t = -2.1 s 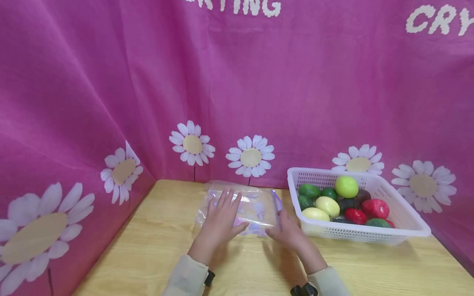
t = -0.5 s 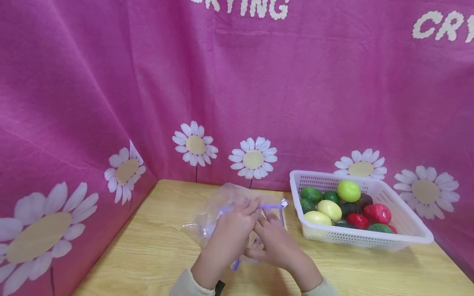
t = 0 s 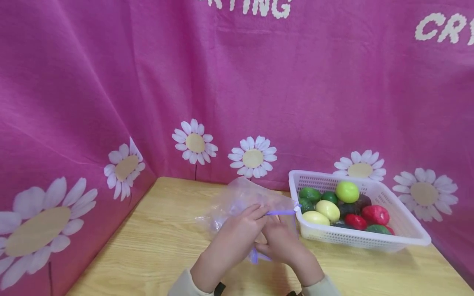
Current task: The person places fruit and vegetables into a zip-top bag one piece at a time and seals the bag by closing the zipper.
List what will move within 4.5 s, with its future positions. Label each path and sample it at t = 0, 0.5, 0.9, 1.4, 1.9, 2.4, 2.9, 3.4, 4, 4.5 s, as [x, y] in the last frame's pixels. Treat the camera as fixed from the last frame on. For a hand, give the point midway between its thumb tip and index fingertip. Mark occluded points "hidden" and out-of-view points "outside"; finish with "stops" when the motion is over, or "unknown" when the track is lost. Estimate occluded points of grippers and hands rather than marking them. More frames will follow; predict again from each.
clear zip-top bag with purple zipper: [244, 214] [251, 231] [238, 203] [238, 206] [238, 203] [241, 201] [243, 205] [235, 203] [241, 202] [243, 196]
pale yellow lemon: [315, 220] [315, 220] [315, 220] [311, 215] [307, 206] [303, 195] [263, 203] [264, 209] hidden hidden
left hand: [260, 218] [248, 210] [238, 194] [251, 191] [249, 187] [247, 186] [245, 185] [248, 188] [244, 185] [239, 178]
right hand: [255, 227] [249, 233] [268, 206] [307, 211] unknown

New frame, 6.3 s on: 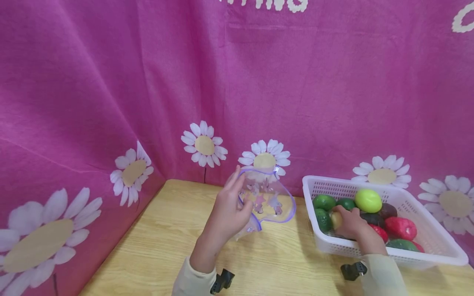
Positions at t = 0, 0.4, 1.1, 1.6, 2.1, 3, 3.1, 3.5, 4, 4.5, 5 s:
clear zip-top bag with purple zipper: [258, 202] [258, 203] [264, 204] [260, 205] [256, 209] [257, 214] [258, 214] [261, 212] [272, 208] [273, 213] [281, 212]
pale yellow lemon: hidden hidden hidden [222, 215] [222, 216] hidden hidden hidden [267, 225] [278, 227] [268, 217]
pale yellow lemon: [337, 220] [337, 219] [333, 193] [303, 203] [279, 214] [247, 234] [245, 234] [244, 238] [265, 243] [279, 252] [269, 248]
left hand: [251, 183] [251, 183] [257, 188] [262, 190] [265, 195] [253, 188] [252, 187] [254, 187] [258, 191] stops
right hand: [333, 218] [334, 215] [330, 185] [300, 196] [278, 207] [279, 210] [282, 209] [283, 214] [292, 198] [288, 204] [311, 193]

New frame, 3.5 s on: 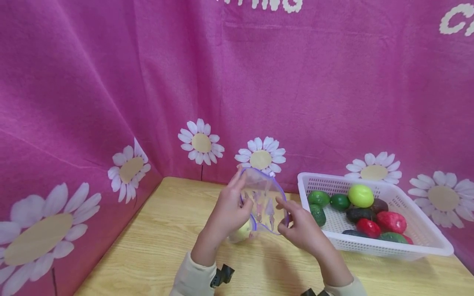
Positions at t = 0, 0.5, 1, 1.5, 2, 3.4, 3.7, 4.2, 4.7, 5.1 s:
clear zip-top bag with purple zipper: [257, 207] [268, 203] [269, 207] [276, 206] [265, 209] [258, 207] stops
pale yellow lemon: hidden [263, 219] [273, 221] [265, 211] hidden hidden hidden hidden hidden hidden
pale yellow lemon: [241, 232] [261, 236] [275, 244] [265, 240] [248, 245] [245, 238] stops
dark green lime: [317, 215] [317, 215] [317, 215] [317, 215] [317, 215] [317, 215] [317, 215] [315, 211] [315, 214] [320, 189]
right hand: [279, 209] [287, 193] [283, 199] [305, 188] [294, 192] [326, 195] [318, 209] [313, 209] [313, 213] [313, 185]

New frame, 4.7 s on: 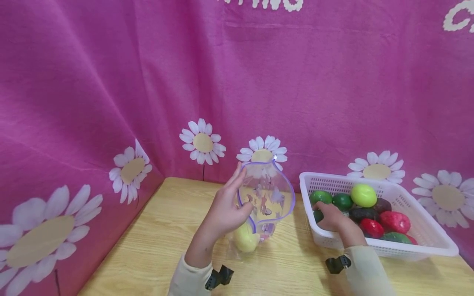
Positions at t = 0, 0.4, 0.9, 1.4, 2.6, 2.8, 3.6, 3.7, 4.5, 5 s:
clear zip-top bag with purple zipper: [261, 207] [260, 208] [255, 213] [254, 211] [257, 207] [257, 206] [258, 205] [258, 206] [255, 205] [250, 210]
dark green lime: [318, 214] [322, 189] [267, 194] [251, 200] [244, 192] [244, 191] [246, 190] [246, 189] [243, 197] [243, 199]
glossy green lime: [321, 198] [321, 198] [321, 198] [321, 198] [321, 198] [321, 198] [318, 200] [319, 198] [297, 161] [265, 186]
left hand: [251, 184] [251, 183] [251, 184] [246, 181] [242, 181] [243, 181] [244, 181] [245, 181] [247, 189] [239, 189]
right hand: [315, 213] [316, 185] [266, 189] [267, 191] [311, 162] [318, 170] [310, 197] [310, 196] [291, 163] [260, 186]

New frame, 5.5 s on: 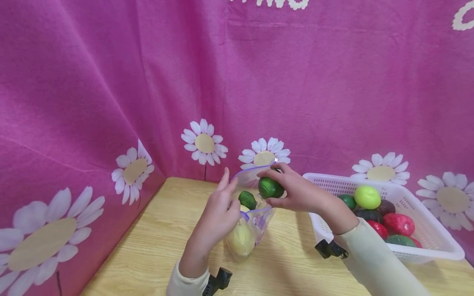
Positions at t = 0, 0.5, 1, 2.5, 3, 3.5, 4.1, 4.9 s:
glossy green lime: [271, 187] [255, 203] [250, 221] [257, 215] [256, 214] [254, 215] stops
bumpy green avocado: [401, 241] [401, 241] [401, 241] hidden hidden [374, 219] [326, 174] [246, 197]
left hand: [241, 186] [242, 180] [237, 177] [242, 178] stops

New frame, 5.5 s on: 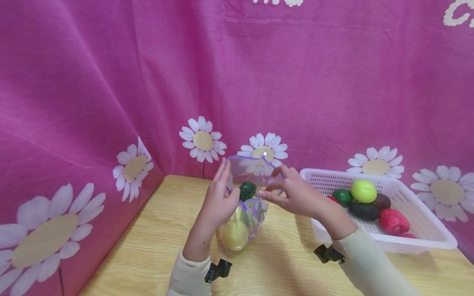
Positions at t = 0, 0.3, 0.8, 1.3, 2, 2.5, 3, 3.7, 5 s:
small glossy red fruit: [332, 201] [332, 201] [332, 201] [332, 201] [323, 197] [322, 185] [322, 172] [288, 138] [241, 194]
right hand: [265, 194] [274, 192] [279, 182] [312, 179] [315, 200] [314, 192] [313, 181] [279, 153] [292, 161]

